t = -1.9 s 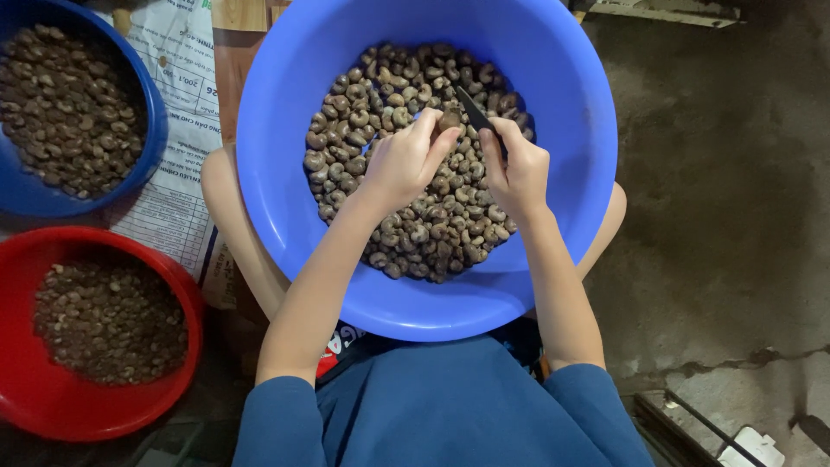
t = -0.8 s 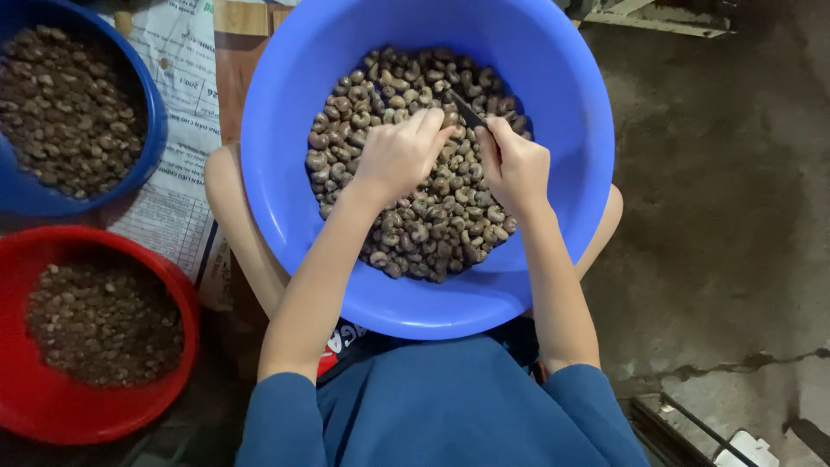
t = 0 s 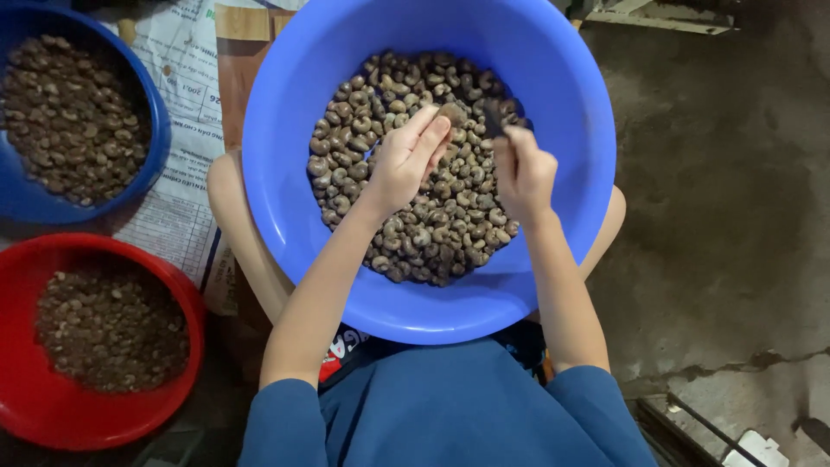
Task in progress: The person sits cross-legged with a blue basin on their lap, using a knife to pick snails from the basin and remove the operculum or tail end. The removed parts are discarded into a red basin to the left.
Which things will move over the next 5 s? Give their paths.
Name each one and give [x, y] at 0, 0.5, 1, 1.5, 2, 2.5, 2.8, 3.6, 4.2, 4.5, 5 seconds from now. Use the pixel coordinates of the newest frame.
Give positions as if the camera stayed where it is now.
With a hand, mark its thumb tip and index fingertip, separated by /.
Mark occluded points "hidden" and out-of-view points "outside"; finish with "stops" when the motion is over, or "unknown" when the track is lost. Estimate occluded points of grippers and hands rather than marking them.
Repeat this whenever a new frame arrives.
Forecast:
small dark knife: [493, 119] [499, 112] [486, 122] [490, 116] [504, 118] [680, 157] [692, 164] [590, 69] [474, 90] [450, 104] [451, 103]
brown snail-like cashew nut: [451, 115] [469, 141] [454, 122] [450, 116] [477, 138] [639, 160] hidden hidden hidden hidden hidden
left hand: [439, 118]/[451, 145] [468, 155]/[461, 134] [459, 135]/[464, 157] [449, 129]/[451, 153] [477, 155]/[457, 178] [471, 199]/[459, 182] [481, 254]/[503, 238] [510, 179]/[510, 177] [416, 108]/[418, 88] [411, 100]/[411, 79] [417, 102]/[417, 86]
right hand: [497, 139]/[498, 131] [481, 136]/[481, 126] [491, 136]/[488, 128] [494, 131]/[493, 129] [496, 133]/[494, 123] [656, 151]/[654, 151] [676, 149]/[674, 150] [575, 76]/[586, 79] [484, 111]/[490, 104] [465, 123]/[470, 121] [470, 117]/[477, 123]

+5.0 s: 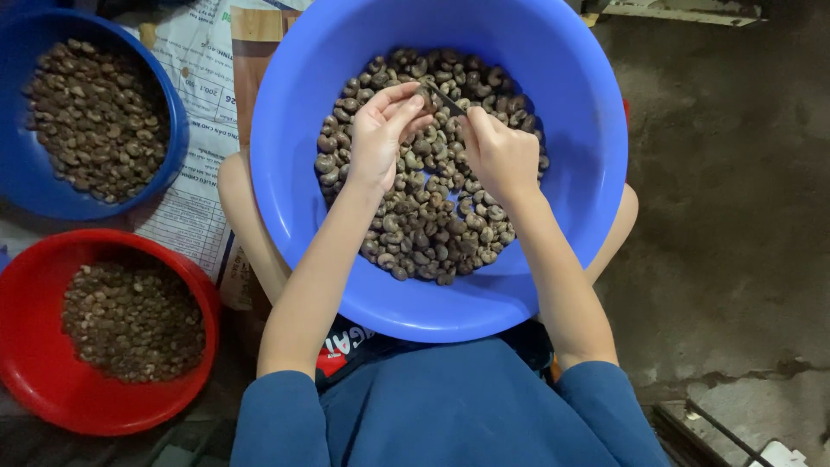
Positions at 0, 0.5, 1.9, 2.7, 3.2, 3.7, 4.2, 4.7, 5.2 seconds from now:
small dark knife: [449, 102] [467, 92] [459, 107] [482, 92] [475, 110] [496, 90] [640, 117] [705, 135] [525, 92]
brown snail-like cashew nut: [424, 96] [433, 92] [432, 96] [459, 124] [447, 119] [454, 119] [603, 135] hidden hidden
left hand: [415, 102]/[416, 86] [419, 104]/[423, 88] [431, 112]/[429, 84] [464, 135]/[468, 113] [450, 132]/[437, 121] [458, 135]/[453, 116] [429, 154]/[446, 157] [495, 165]/[496, 162] [482, 128]/[482, 110]
right hand: [468, 116]/[476, 122] [480, 109]/[487, 118] [480, 124]/[483, 121] [472, 120]/[466, 114] [485, 121]/[487, 122] [497, 115]/[493, 111] [611, 123]/[625, 109] [680, 139]/[682, 141] [513, 112]/[519, 107]

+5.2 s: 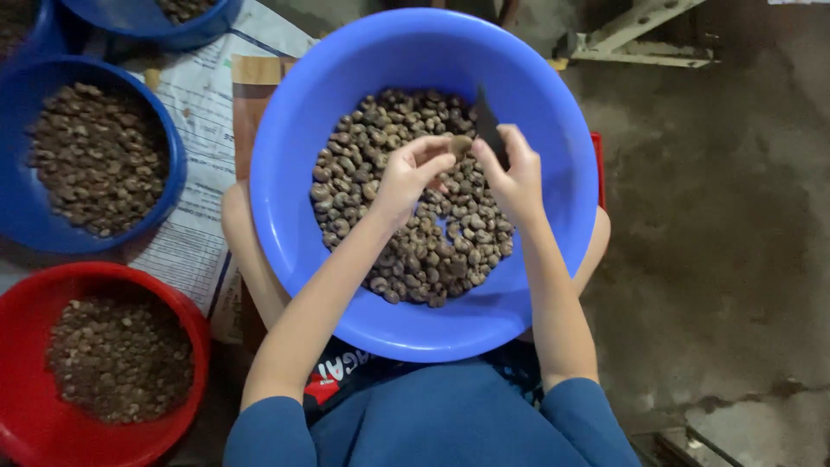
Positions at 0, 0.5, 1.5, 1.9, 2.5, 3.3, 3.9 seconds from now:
small dark knife: [488, 125] [448, 135] [453, 141] [453, 141] [462, 144] [438, 153] [461, 137]
brown snail-like cashew nut: [459, 145] [418, 136] [421, 142] [435, 151] [442, 162] [408, 143] [438, 157]
left hand: [453, 158]/[452, 142] [417, 145]/[412, 143] [418, 150]/[412, 149] [427, 164]/[422, 155] [433, 164]/[436, 155] [411, 148]/[408, 132] [441, 168]/[443, 152]
right hand: [478, 142]/[484, 138] [463, 150]/[464, 145] [465, 153]/[466, 146] [464, 154]/[457, 156] [451, 167]/[454, 155] [453, 163]/[453, 164] [450, 161]/[450, 156]

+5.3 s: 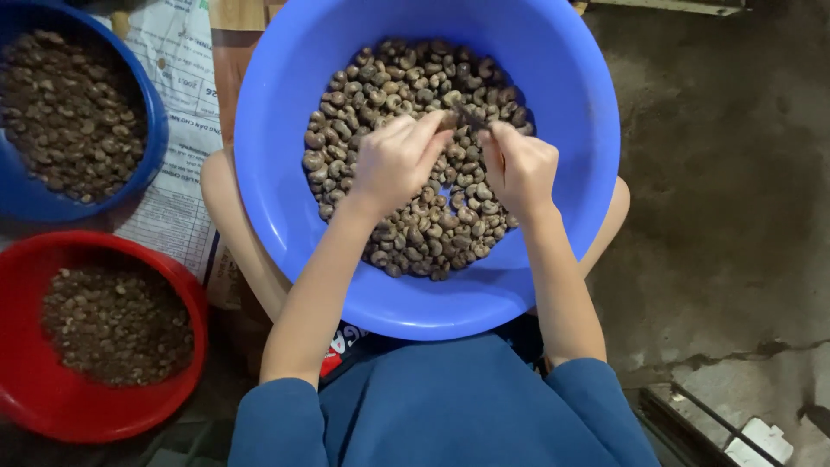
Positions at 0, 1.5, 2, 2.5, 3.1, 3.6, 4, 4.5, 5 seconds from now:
small dark knife: [472, 119] [678, 182] [647, 169] [599, 65] [529, 78] [493, 93] [483, 99] [482, 96] [463, 116]
brown snail-like cashew nut: hidden hidden hidden hidden hidden [456, 132] [457, 120] [440, 108] [438, 108]
left hand: [448, 130]/[443, 113] [372, 161]/[325, 138] [462, 213]/[443, 239] [486, 192]/[483, 193] [488, 185]/[484, 190] [451, 137]/[452, 120] [452, 133]/[451, 107] [440, 113]/[439, 99] [439, 120]/[432, 98]
right hand: [484, 130]/[490, 127] [667, 181]/[674, 179] [664, 155]/[663, 145] [594, 75]/[594, 57] [528, 97]/[529, 94] [488, 117]/[491, 111] [465, 127]/[475, 113] [494, 116]/[487, 114] [486, 125]/[487, 119]

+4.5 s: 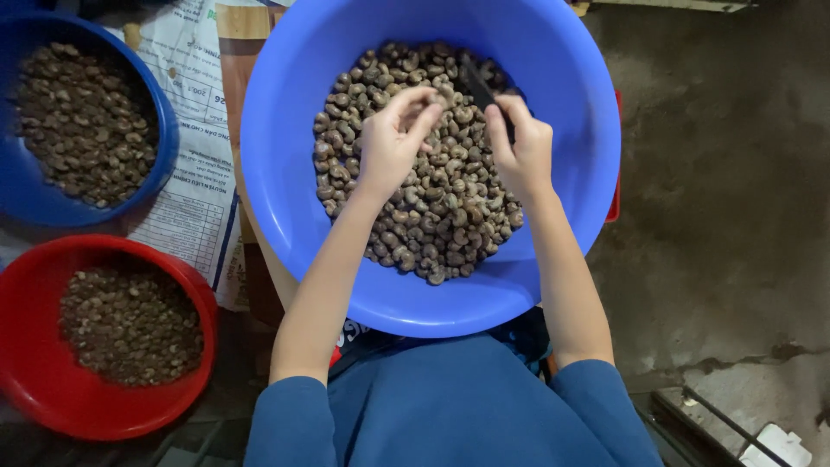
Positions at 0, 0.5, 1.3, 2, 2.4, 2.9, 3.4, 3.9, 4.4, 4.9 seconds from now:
small dark knife: [479, 88] [461, 109] [472, 106] [480, 97] [502, 88] [480, 91] [478, 94] [471, 112] [487, 100] [479, 92]
brown snail-like cashew nut: [438, 101] [437, 101] [436, 101] [467, 128] [463, 111] [455, 104] [453, 102] [450, 109] [470, 133] [464, 134]
left hand: [438, 106]/[438, 93] [438, 113]/[431, 91] [437, 112]/[432, 98] [454, 144]/[466, 118] [468, 135]/[473, 109] [447, 122]/[448, 105] [443, 119]/[440, 100] [440, 122]/[454, 130] [453, 134]/[470, 145] [462, 147]/[454, 143]
right hand: [491, 107]/[484, 106] [483, 117]/[484, 111] [486, 119]/[489, 112] [483, 121]/[476, 114] [477, 125]/[491, 108] [493, 114]/[492, 104] [497, 114]/[498, 104] [478, 125]/[477, 120] [476, 135]/[473, 115] [483, 117]/[471, 117]

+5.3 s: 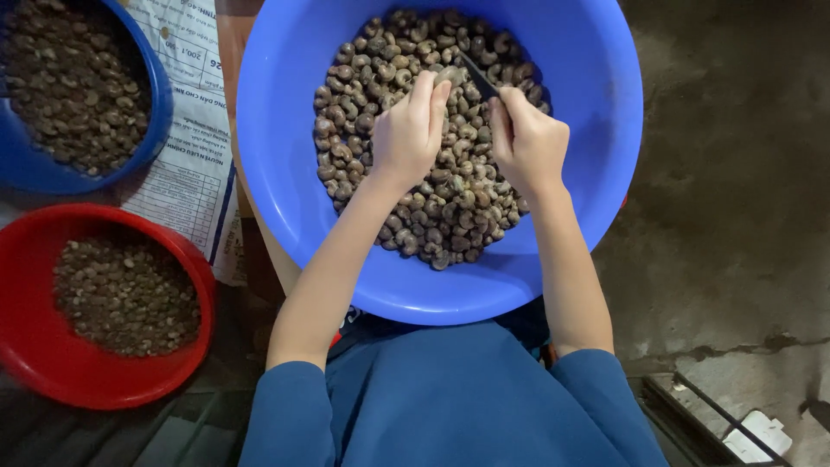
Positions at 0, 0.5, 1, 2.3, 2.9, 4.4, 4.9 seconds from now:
small dark knife: [481, 80] [514, 67] [741, 146] [476, 76] [506, 69] [505, 65] [485, 79]
brown snail-like cashew nut: [447, 79] [491, 102] [657, 159] hidden hidden hidden hidden
brown snail-like cashew nut: hidden hidden hidden [447, 85] [478, 99] [478, 106] [465, 92]
left hand: [441, 86]/[438, 83] [482, 125]/[484, 101] [406, 166]/[397, 170] [449, 102]/[444, 79] [463, 104]/[469, 88] [483, 120]/[485, 89] [469, 106]/[455, 92]
right hand: [499, 102]/[499, 92] [489, 104]/[489, 90] [711, 133]/[741, 145] [489, 97]/[498, 105] [487, 101]/[495, 90] [498, 97]/[491, 88] [498, 94]/[498, 96]

